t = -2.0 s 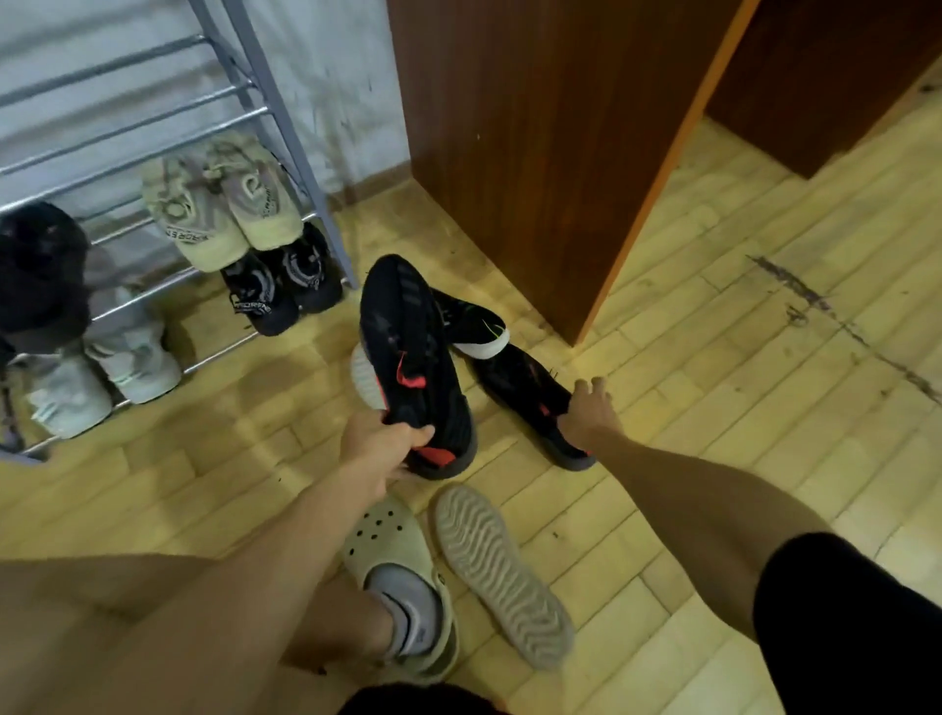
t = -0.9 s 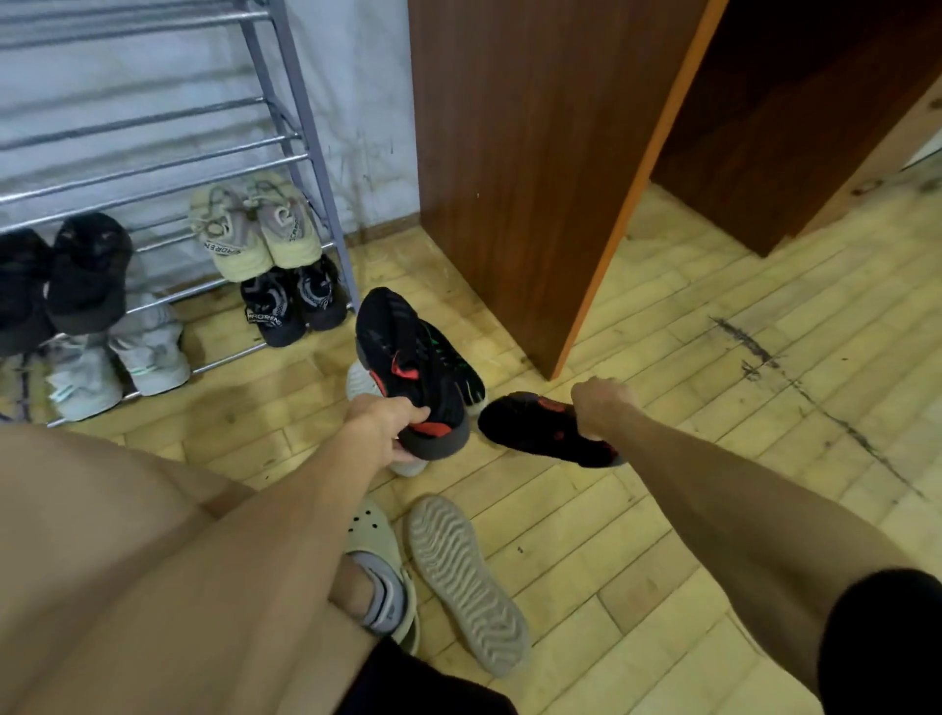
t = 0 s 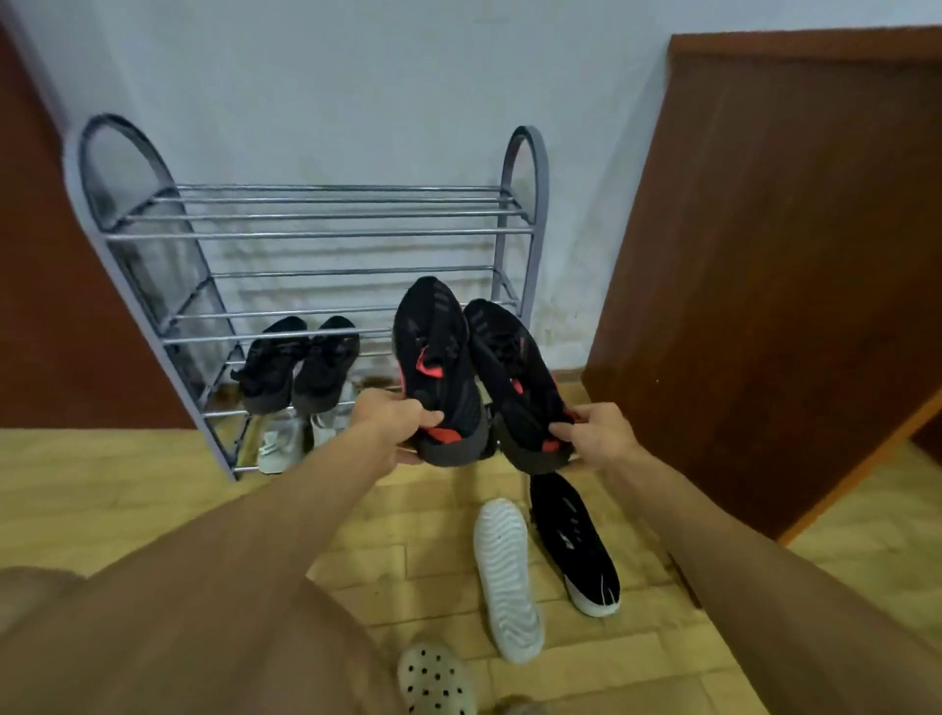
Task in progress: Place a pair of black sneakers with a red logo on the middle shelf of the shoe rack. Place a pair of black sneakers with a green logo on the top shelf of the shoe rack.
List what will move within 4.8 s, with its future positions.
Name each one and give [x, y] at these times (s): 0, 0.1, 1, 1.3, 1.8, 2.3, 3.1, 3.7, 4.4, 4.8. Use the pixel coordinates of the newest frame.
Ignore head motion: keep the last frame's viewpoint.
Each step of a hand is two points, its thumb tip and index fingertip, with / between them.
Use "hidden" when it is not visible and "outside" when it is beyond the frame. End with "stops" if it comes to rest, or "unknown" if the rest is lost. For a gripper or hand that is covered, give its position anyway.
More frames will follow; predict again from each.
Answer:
black sneaker with red accents: [439, 369] [427, 343] [420, 295] stops
black sneaker with red accents: [517, 383] [500, 355] [477, 294] stops
black sneaker with green accents: [574, 543] [574, 543] [574, 543] [574, 543] [574, 543] [574, 543] [538, 487] [337, 309] [73, 540] outside
left hand: [443, 422]/[434, 412] [430, 386]/[420, 378] [419, 294]/[409, 303] [466, 359]/[457, 364] [554, 554]/[549, 557] [511, 563]/[503, 560] [524, 521]/[509, 513] [309, 414]/[294, 386] outside outside
right hand: [549, 430]/[547, 422] [530, 392]/[529, 388] [500, 306]/[499, 309] [532, 381]/[530, 377] [606, 554]/[611, 560] [565, 568]/[610, 562] [565, 545]/[567, 535] [344, 390]/[345, 375] [20, 632]/[66, 593] outside

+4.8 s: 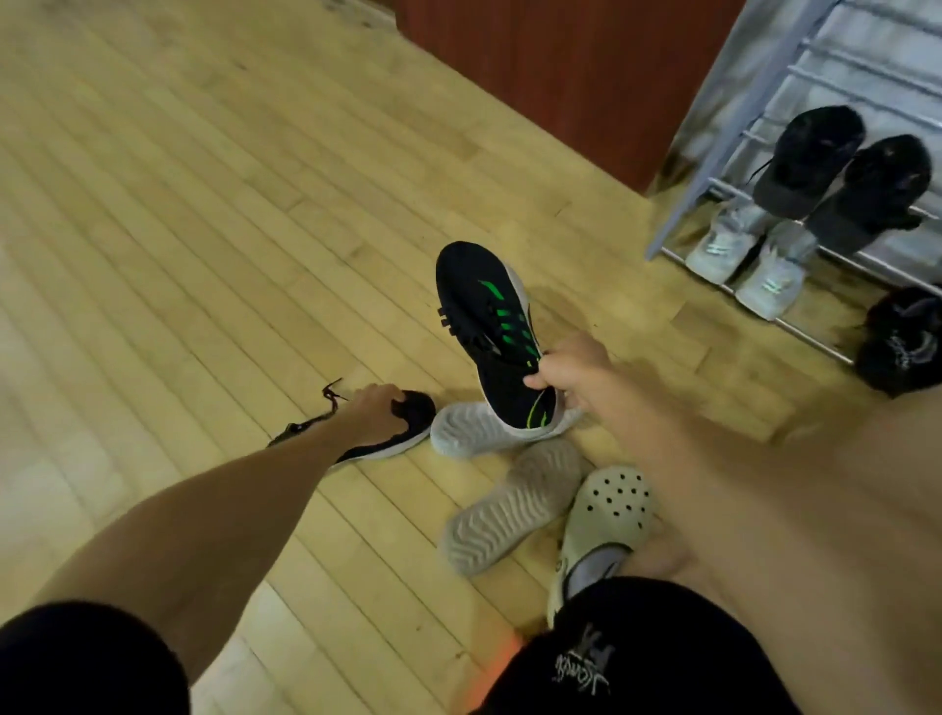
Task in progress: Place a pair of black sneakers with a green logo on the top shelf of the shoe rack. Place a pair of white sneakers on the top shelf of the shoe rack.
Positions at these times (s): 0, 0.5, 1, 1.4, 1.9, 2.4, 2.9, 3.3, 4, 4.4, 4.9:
black sneaker with green accents: [497, 338] [501, 391] [482, 397] [488, 367] [670, 225] outside outside outside outside stops
black sneaker with green accents: [375, 432] [358, 429] [356, 462] [367, 440] [534, 212] [928, 96] outside [928, 38] stops
white sneaker: [471, 431] [471, 431] [471, 431] [471, 431] [471, 431] [471, 431] [471, 431] [471, 431] [471, 431] [471, 431] [496, 427]
left hand: [406, 423]/[399, 399] [327, 475]/[304, 433] [327, 517]/[318, 492] [377, 485]/[368, 486] [532, 271]/[514, 266] [912, 136]/[858, 132] outside/[931, 9] [939, 23]/[892, 32] [616, 305]/[601, 298] [501, 404]/[490, 391] [504, 422]/[491, 392]
right hand: [520, 381]/[538, 368] [517, 428]/[533, 425] [497, 437]/[516, 424] [513, 412]/[526, 392] [707, 288]/[730, 285] outside outside outside [701, 266]/[710, 262] [579, 369]/[585, 368] [601, 353]/[598, 360]

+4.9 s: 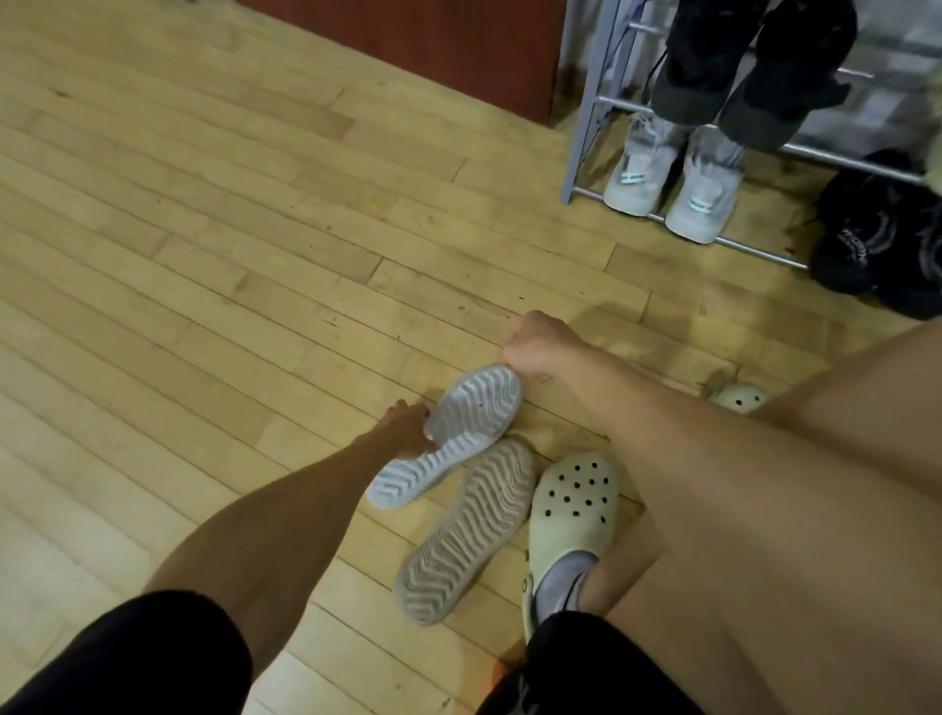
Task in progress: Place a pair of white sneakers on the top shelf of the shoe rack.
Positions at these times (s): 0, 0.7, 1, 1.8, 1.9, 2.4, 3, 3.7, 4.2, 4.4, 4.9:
white sneaker: [449, 435] [412, 387] [411, 395] [421, 299] [436, 235] outside outside outside [901, 380] [901, 394] [880, 394]
white sneaker: [857, 421] [857, 421] [857, 421] [857, 421] [857, 421] [857, 421] [857, 421] [812, 500] [900, 462] [934, 486] [861, 503]
left hand: [438, 445]/[421, 412] [424, 430]/[418, 401] [409, 430]/[367, 417] [431, 379]/[419, 369] [444, 339]/[434, 319] outside outside outside outside outside [938, 476]/[908, 438]
right hand: [510, 354]/[508, 363] [499, 362]/[498, 368] [514, 375]/[519, 379] [473, 355]/[492, 374] [468, 314]/[488, 340] outside outside [902, 548]/[919, 556] [930, 527]/outside outside [900, 564]/outside

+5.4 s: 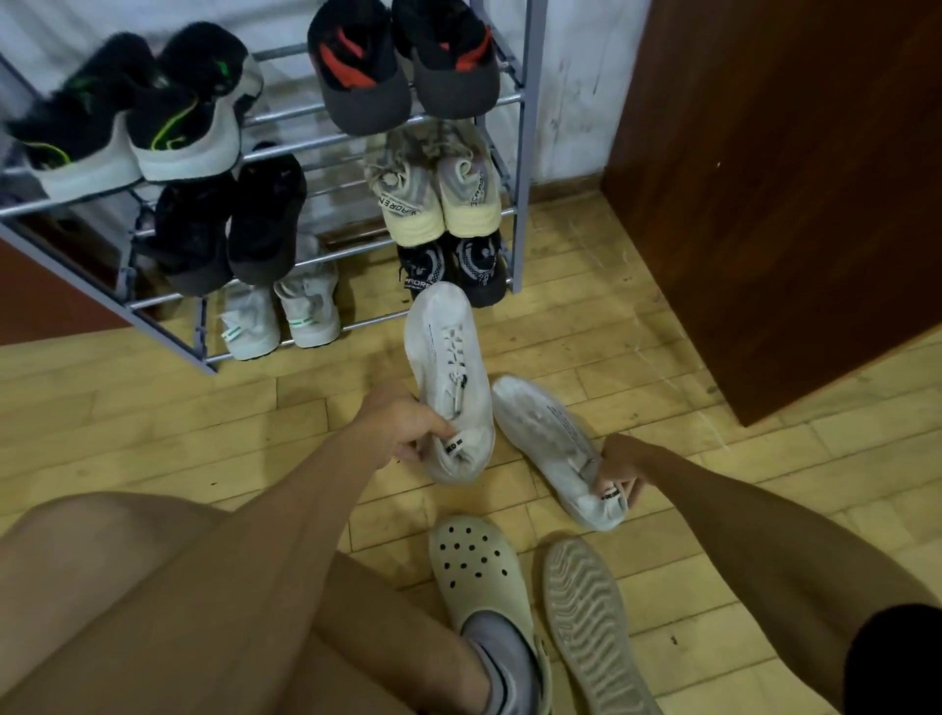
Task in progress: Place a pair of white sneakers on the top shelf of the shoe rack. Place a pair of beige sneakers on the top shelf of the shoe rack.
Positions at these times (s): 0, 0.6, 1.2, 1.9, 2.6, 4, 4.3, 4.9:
white sneaker: [449, 380] [416, 272] outside outside outside stops
white sneaker: [558, 450] [548, 284] outside outside outside stops
beige sneaker: [593, 629] [593, 629] [593, 629] [593, 629] [593, 629] [601, 538] [595, 525] [532, 407]
left hand: [459, 434]/[436, 418] [439, 373]/[410, 355] outside outside [546, 306]/[540, 321] [553, 520]/[535, 491] [552, 522]/[532, 497] [538, 441]/[504, 427]
right hand: [597, 501]/[607, 489] [591, 371]/[603, 336] outside outside [644, 308]/[636, 300] [619, 528]/[616, 505] [594, 587]/[629, 546] [544, 472]/[553, 422]

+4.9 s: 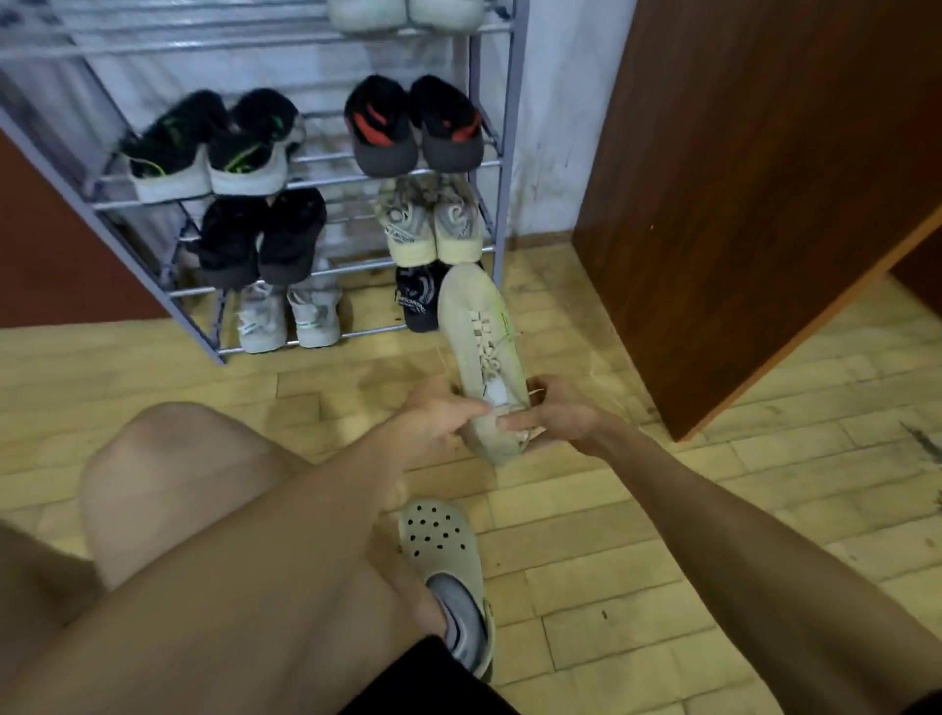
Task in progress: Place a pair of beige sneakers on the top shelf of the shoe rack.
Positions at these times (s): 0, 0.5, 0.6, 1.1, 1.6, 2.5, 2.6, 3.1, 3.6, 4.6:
beige sneaker: [484, 361] [14, 34] outside outside [67, 496] [77, 495] [93, 497] [128, 484] [71, 487] outside
beige sneaker: hidden hidden hidden [224, 710] [224, 710] [169, 609] [172, 609] [195, 592] [130, 581] outside
left hand: [492, 404]/[470, 400] [213, 189]/[212, 188] [98, 175]/[125, 202] outside [191, 622]/[184, 626] [143, 586]/[148, 574] [135, 604]/[140, 588] [196, 657]/[159, 631] [141, 639]/[133, 638] outside
right hand: [496, 430]/[508, 402] [247, 209]/[272, 192] [164, 200]/[196, 178] [46, 438]/[96, 407] [163, 504]/[193, 476] [174, 508]/[196, 488] [182, 509]/[208, 487] [212, 497]/[243, 474] [179, 488]/[211, 464] outside

